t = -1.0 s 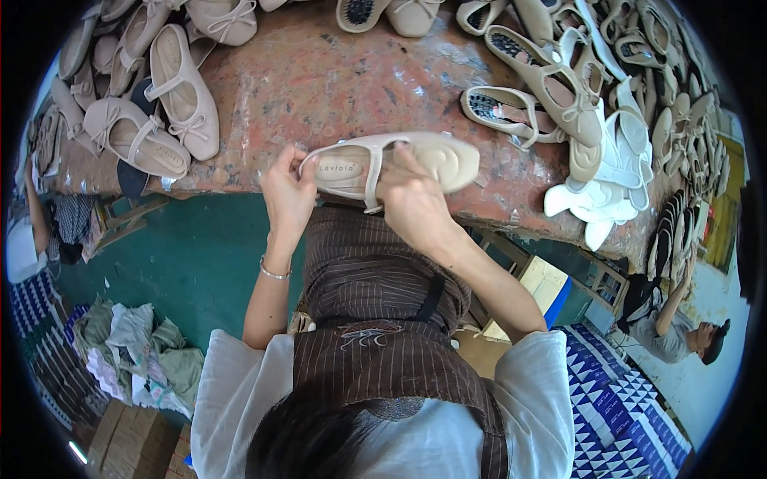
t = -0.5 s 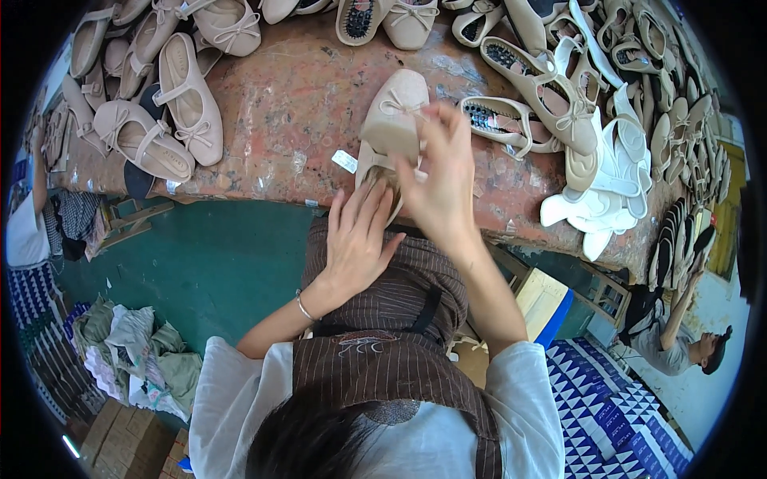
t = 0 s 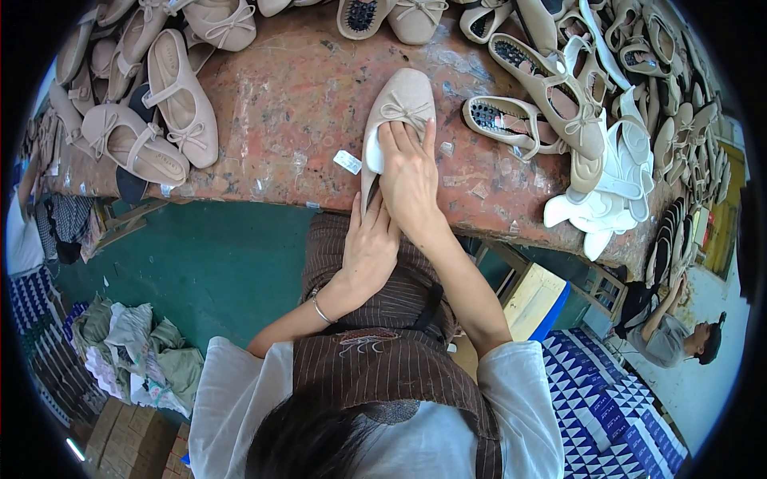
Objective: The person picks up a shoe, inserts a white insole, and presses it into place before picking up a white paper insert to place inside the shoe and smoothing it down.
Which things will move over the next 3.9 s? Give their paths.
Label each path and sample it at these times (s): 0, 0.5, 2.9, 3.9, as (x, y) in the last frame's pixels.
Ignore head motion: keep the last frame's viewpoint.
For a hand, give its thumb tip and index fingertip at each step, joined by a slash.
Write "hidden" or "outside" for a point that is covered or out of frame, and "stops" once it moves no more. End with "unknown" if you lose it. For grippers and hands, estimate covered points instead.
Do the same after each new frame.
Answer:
beige bow shoe with patterned interior: (536, 22) (536, 22) (536, 22) (413, 94)
beige insole with white underside: (586, 153) (586, 153) (560, 131) (605, 141)
right hand: (392, 165)/(385, 123) (400, 161)/(389, 129) (585, 152)/(587, 147) (616, 184)/(622, 157)

